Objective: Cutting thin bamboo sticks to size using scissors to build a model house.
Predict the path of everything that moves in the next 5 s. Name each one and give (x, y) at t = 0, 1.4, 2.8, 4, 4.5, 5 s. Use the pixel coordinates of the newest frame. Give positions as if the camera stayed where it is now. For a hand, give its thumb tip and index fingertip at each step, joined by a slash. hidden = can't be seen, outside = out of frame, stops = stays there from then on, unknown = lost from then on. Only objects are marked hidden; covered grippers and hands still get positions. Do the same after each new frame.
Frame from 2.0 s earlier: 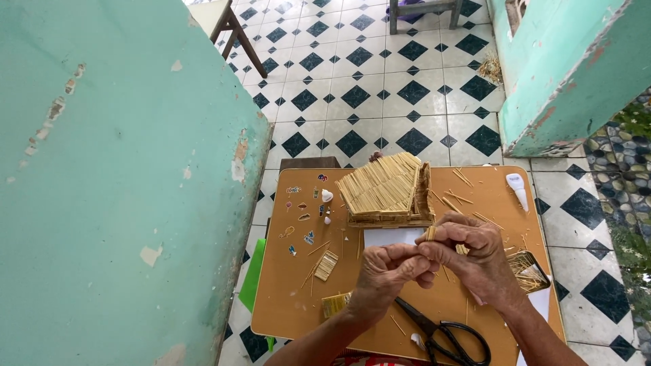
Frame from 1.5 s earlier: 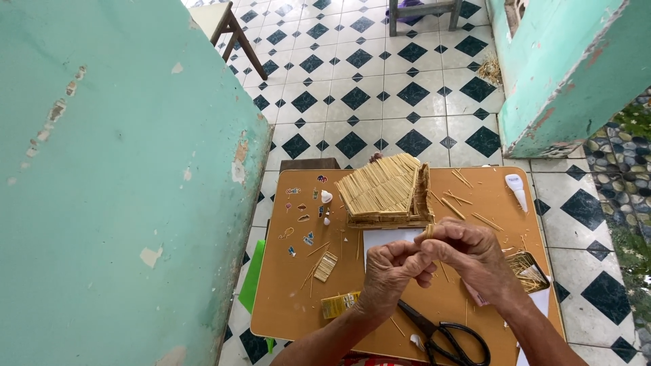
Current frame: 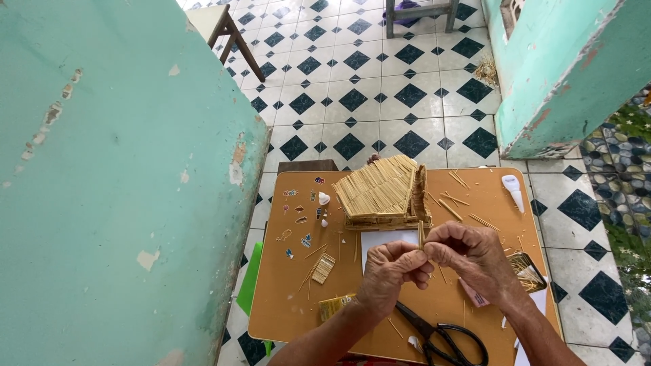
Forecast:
small bundle of thin bamboo sticks: (421, 238) (422, 241) (425, 237) (435, 237) (414, 240) (419, 235)
left hand: (428, 255)/(430, 258) (408, 266)/(425, 260) (429, 253)/(431, 255) (436, 256)/(439, 252) (418, 256)/(420, 255) (423, 252)/(425, 255)

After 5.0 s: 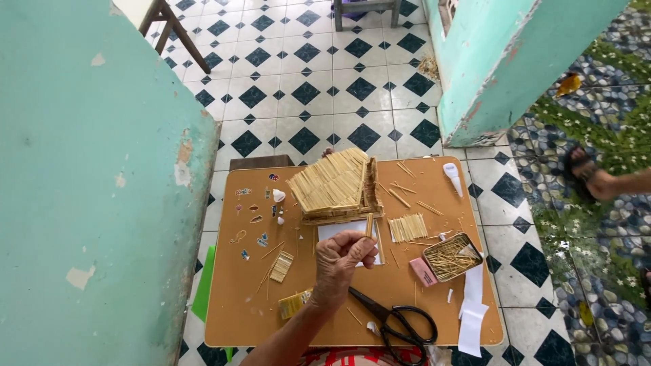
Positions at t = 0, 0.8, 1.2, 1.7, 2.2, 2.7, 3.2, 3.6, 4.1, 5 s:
black scissors: (389, 315) (389, 315) (389, 315) (389, 315) (380, 316) (446, 291) (452, 280) (432, 262) (431, 271) (432, 279)
small bundle of thin bamboo sticks: (369, 227) (376, 241) (348, 221) (349, 220) (350, 219) (377, 221) (407, 227) (407, 230) (406, 233) (406, 239)
left hand: (373, 242)/(375, 245) (375, 252)/(378, 253) (352, 236)/(355, 238) (353, 232)/(356, 234) (353, 235)/(353, 235) (375, 239)/(376, 236) (401, 242)/(400, 243) (401, 247)/(399, 246) (400, 249)/(400, 252) (401, 255)/(399, 258)
right hand: (588, 190)/(584, 191) (409, 259)/(403, 242) (414, 302)/(416, 289) (397, 341)/(405, 313) (404, 346)/(404, 311) (452, 324)/(453, 294) (466, 301)/(459, 268) (452, 291)/(448, 255) (447, 294)/(438, 259) (440, 294)/(436, 268)

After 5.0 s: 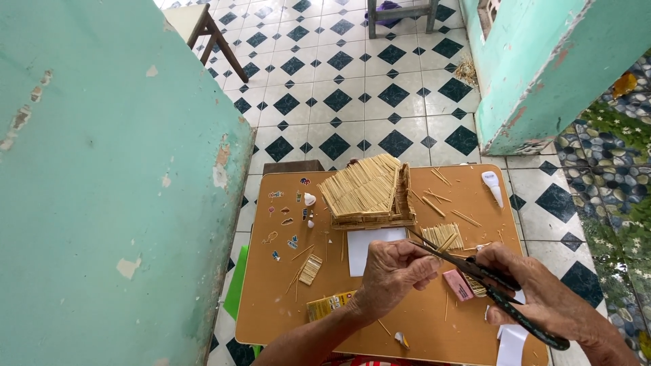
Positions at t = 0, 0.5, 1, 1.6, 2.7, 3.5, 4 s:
black scissors: (484, 279) (481, 282) (471, 303) (454, 326) (445, 333) (443, 339) (441, 339)
small bundle of thin bamboo sticks: (445, 245) (445, 249) (438, 267) (428, 288) (425, 296) (424, 304) (422, 304)
left hand: (439, 262)/(437, 264) (438, 263)/(434, 269) (434, 280)/(433, 283) (426, 299)/(423, 301) (419, 309)/(419, 310) (418, 315)/(416, 316) (417, 317)/(415, 317)
right hand: (481, 306)/(476, 278) (468, 305)/(478, 283) (468, 321)/(473, 305) (454, 339)/(458, 328) (437, 357)/(451, 338) (439, 346)/(445, 345) (445, 336)/(448, 348)

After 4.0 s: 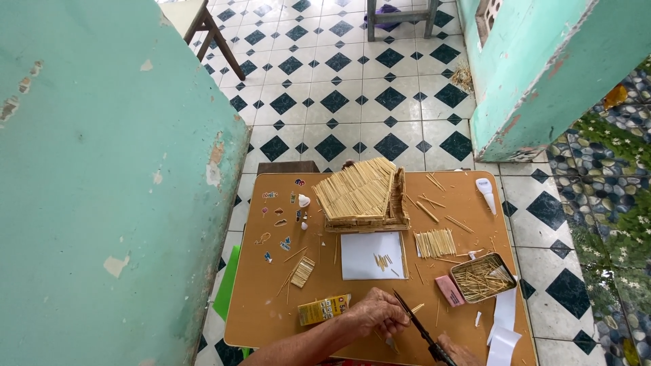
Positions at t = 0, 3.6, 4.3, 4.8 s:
black scissors: (432, 344) hidden hidden (480, 270)
small bundle of thin bamboo sticks: (415, 309) (409, 314) (405, 322) (408, 276)
left hand: (409, 322)/(408, 322) (404, 326)/(403, 326) (409, 326)/(407, 326) (407, 276)/(409, 282)

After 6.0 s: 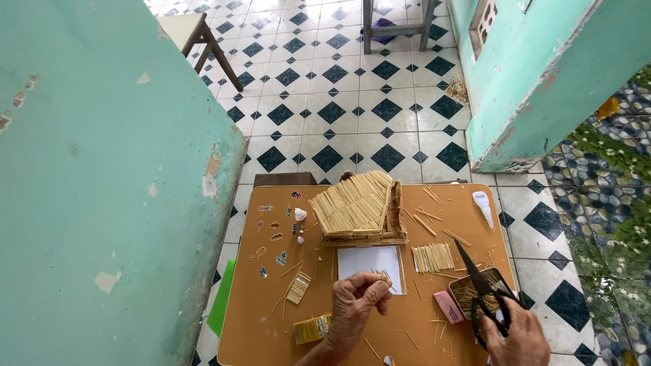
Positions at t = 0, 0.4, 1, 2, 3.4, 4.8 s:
small bundle of thin bamboo sticks: (388, 285) (401, 290) (409, 296) (398, 295) hidden (380, 275)
left hand: (388, 284)/(391, 283) (402, 290)/(404, 291) (410, 299)/(412, 300) (390, 297)/(405, 300) (368, 297)/(369, 294) (370, 300)/(369, 298)
right hand: (482, 318)/(507, 295) (476, 318)/(498, 297) (454, 298)/(448, 286) (400, 286)/(402, 294) (376, 273)/(379, 273) (393, 280)/(400, 284)

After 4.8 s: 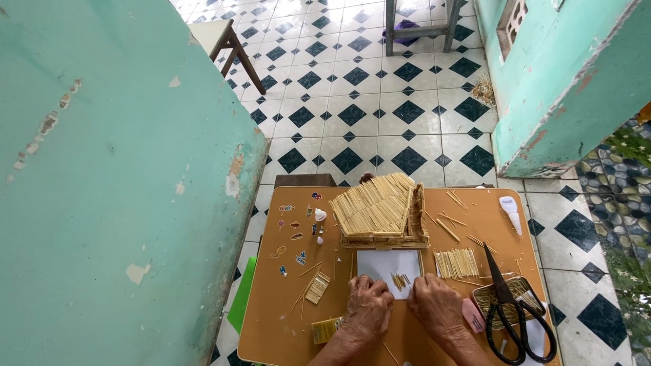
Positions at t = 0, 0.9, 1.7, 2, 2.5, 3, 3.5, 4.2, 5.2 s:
left hand: (390, 304)/(390, 302) (401, 304)/(399, 302) (383, 289)/(383, 282) (403, 295)/(409, 289) (447, 287)/(447, 289) (392, 269)/(396, 271) (392, 281)/(396, 281) (416, 308)/(417, 310) (435, 313)/(435, 317)
right hand: (414, 285)/(421, 290) (439, 356)/(441, 346) (441, 294)/(452, 302) (438, 297)/(453, 299) (449, 303)/(453, 297) (449, 359)/(454, 324) (457, 335)/(460, 333) (455, 327)/(451, 320) (438, 321)/(447, 318)

